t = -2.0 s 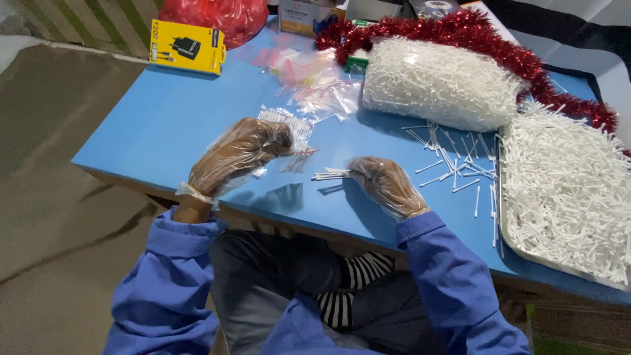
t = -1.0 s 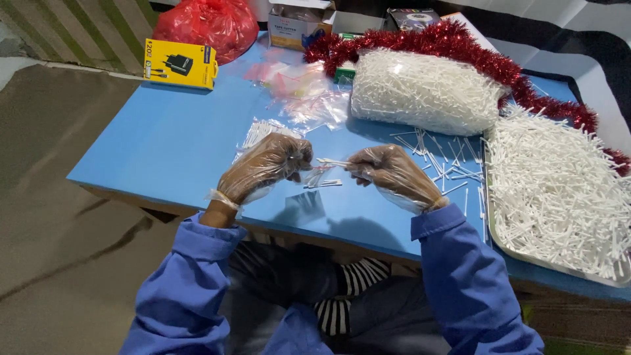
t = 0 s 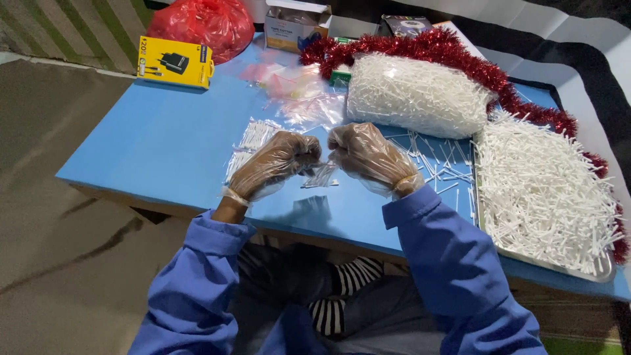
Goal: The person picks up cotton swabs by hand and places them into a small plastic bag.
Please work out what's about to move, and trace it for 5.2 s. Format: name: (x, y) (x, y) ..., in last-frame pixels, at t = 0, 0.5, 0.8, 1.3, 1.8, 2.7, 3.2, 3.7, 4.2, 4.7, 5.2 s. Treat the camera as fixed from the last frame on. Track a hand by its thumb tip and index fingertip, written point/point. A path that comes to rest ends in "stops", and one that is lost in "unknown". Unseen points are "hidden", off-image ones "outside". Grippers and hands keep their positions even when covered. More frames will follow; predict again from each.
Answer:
small clear zip bag: (319, 175) (282, 166) (279, 166) (276, 167) (304, 170) (320, 176) (318, 174) (301, 164) (303, 168) (325, 176) (331, 178)
few white cotton swabs: (321, 184) (321, 184) (312, 186) (313, 181) (343, 167) (326, 167) hidden hidden hidden hidden hidden
single white cotton swab: hidden hidden hidden hidden (338, 182) (338, 182) (338, 182) (335, 174) (346, 158) (335, 165) hidden
left hand: (314, 166)/(310, 166) (278, 154)/(280, 157) (267, 156)/(271, 159) (268, 156)/(272, 161) (294, 158)/(299, 162) (313, 165)/(317, 167) (312, 162)/(318, 165) (293, 156)/(293, 160) (297, 159)/(298, 163) (318, 168)/(319, 169) (324, 165)/(325, 169)
right hand: (334, 154)/(337, 158) (337, 177)/(333, 175) (320, 186)/(323, 188) (328, 182)/(327, 186) (350, 174)/(347, 175) (330, 158)/(336, 158) (322, 154)/(326, 155) (346, 187)/(347, 182) (351, 168)/(347, 167) (338, 151)/(346, 158) (328, 152)/(338, 159)

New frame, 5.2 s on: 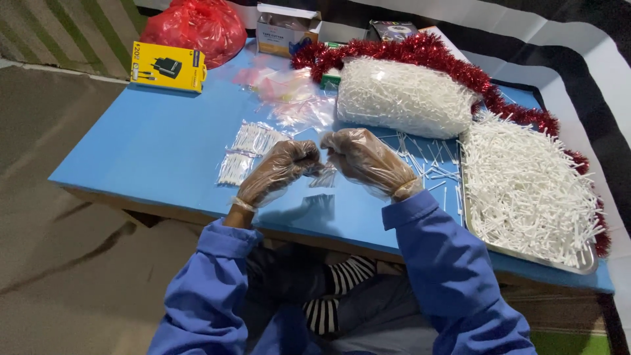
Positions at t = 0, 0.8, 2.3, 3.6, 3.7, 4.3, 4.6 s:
small clear zip bag: (323, 176) (336, 170) (351, 165) (347, 166) stops
left hand: (316, 163)/(318, 167) (330, 161)/(331, 166) (357, 171)/(348, 171) (347, 170)/(343, 168) (344, 169)/(341, 167) (342, 166)/(339, 166) (341, 167)/(336, 161)
right hand: (321, 150)/(330, 157) (349, 155)/(352, 133) (351, 166)/(362, 142) (349, 171)/(354, 165) (350, 169)/(352, 165) (353, 161)/(349, 157) (344, 169)/(347, 162)

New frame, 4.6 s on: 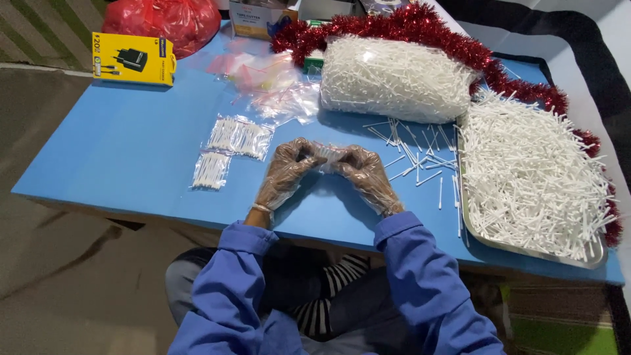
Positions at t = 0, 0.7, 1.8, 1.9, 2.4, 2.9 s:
left hand: (326, 163)/(321, 157) (328, 162)/(326, 156) (336, 165)/(334, 160) (334, 163)/(333, 160) (332, 164)/(330, 155) (335, 165)/(334, 161)

